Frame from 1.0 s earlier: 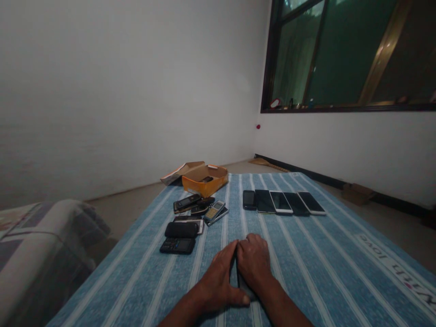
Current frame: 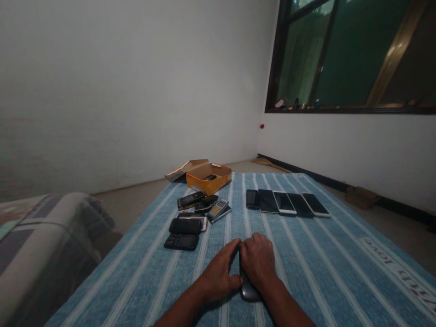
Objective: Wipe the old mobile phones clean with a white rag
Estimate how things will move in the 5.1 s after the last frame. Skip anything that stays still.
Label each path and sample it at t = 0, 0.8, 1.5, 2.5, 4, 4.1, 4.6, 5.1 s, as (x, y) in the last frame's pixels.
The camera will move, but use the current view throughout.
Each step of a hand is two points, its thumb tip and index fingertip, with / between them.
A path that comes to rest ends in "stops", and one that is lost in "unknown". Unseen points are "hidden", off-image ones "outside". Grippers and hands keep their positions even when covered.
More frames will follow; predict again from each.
dark grey smartphone: (250, 273) (250, 274) (250, 274) (251, 277) (254, 283) stops
left hand: (238, 284)/(240, 240) (234, 280)/(240, 241) (232, 278)/(240, 243) (235, 273)/(242, 244) (237, 260)/(243, 261) (237, 261)/(243, 262) (237, 262)/(242, 262) (233, 264)/(242, 263)
right hand: (246, 243)/(244, 249) (246, 245)/(244, 249) (247, 245)/(245, 250) (246, 246)/(245, 251) (246, 251)/(246, 258) (246, 252)/(245, 257) (253, 257)/(250, 253) (255, 265)/(252, 253)

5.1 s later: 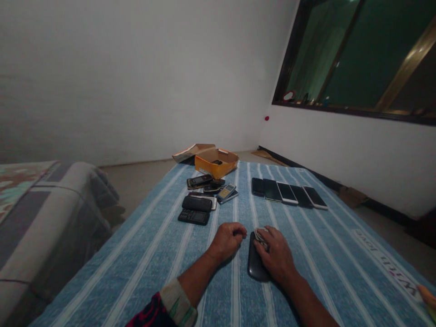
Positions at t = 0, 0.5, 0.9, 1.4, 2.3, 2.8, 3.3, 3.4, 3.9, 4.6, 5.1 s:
white rag: (260, 237) (261, 237) (259, 237) (259, 236) (254, 238) (253, 246) (253, 248) (252, 252) (252, 250) (255, 241) (256, 245)
right hand: (258, 241)/(256, 231) (258, 241)/(255, 232) (256, 239)/(253, 231) (256, 238)/(253, 232) (257, 246)/(249, 242) (261, 257)/(247, 251) (265, 263)/(247, 251) (264, 266)/(246, 255) (264, 260)/(247, 252) (264, 252)/(251, 241) (262, 257)/(251, 246)

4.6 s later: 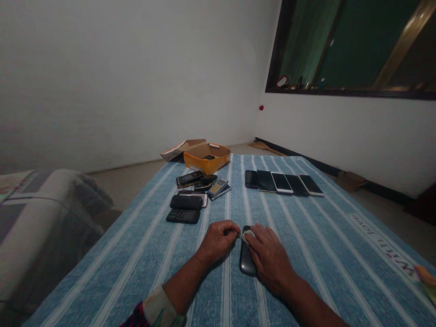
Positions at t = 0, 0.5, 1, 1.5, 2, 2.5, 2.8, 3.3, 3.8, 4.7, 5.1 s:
white rag: (247, 237) (248, 241) (246, 243) (249, 244) (247, 245) (243, 243) (243, 243) (242, 245) (242, 245) (244, 238) (244, 236)
right hand: (256, 248)/(243, 238) (254, 252)/(243, 243) (256, 257)/(242, 243) (259, 251)/(246, 245) (252, 251)/(243, 245) (250, 251)/(240, 244) (254, 254)/(239, 244) (253, 256)/(238, 245) (253, 255)/(239, 244) (252, 251)/(241, 238) (251, 246)/(240, 235)

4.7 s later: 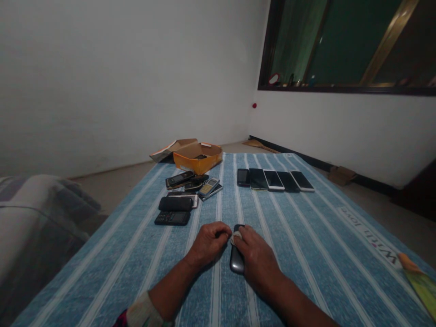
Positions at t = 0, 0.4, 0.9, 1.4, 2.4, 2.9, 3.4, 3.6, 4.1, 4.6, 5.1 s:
white rag: (236, 238) (236, 236) (235, 236) (233, 242) (232, 241) (229, 249) (229, 250) (230, 249) (230, 248) (233, 243) (233, 244)
right hand: (244, 251)/(232, 238) (243, 245)/(231, 235) (244, 244)/(229, 238) (239, 250)/(228, 243) (239, 252)/(227, 243) (238, 263)/(225, 252) (239, 266)/(226, 253) (240, 266)/(226, 251) (237, 265)/(227, 248) (238, 260)/(230, 243) (242, 265)/(230, 245)

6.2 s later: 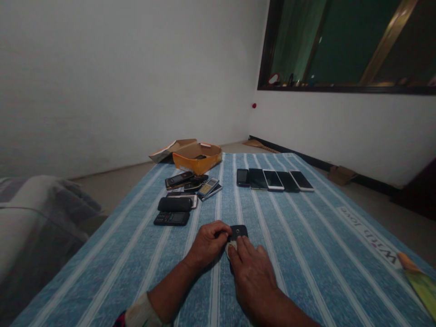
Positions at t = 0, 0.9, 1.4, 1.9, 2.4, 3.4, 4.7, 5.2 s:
white rag: (232, 249) (231, 248) (233, 241) (236, 243) (233, 237) (231, 231) (232, 247) (225, 249)
left hand: (226, 235)/(231, 238) (226, 235)/(231, 238) (226, 234)/(232, 238) (226, 235)/(232, 238) (226, 234)/(231, 237) (223, 228)/(228, 230) stops
right hand: (240, 269)/(229, 247) (242, 266)/(230, 246) (241, 258)/(229, 240) (243, 260)/(233, 248) (239, 254)/(228, 239) (235, 240)/(226, 233) (232, 268)/(225, 253) (232, 257)/(224, 259)

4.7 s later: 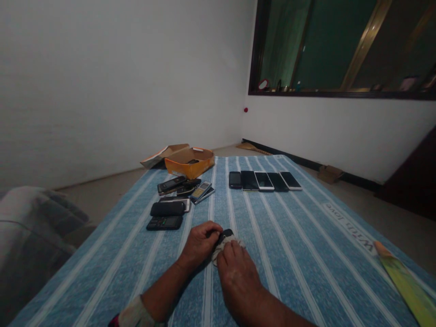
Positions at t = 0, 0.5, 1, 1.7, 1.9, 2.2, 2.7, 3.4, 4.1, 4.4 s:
right hand: (225, 268)/(219, 254) (225, 257)/(217, 260) (221, 250)/(215, 255) (228, 249)/(223, 253) (224, 250)/(218, 253) (231, 250)/(222, 254) (226, 258)/(221, 260) (220, 253)/(216, 259) (221, 252)/(217, 259) (228, 251)/(222, 257)

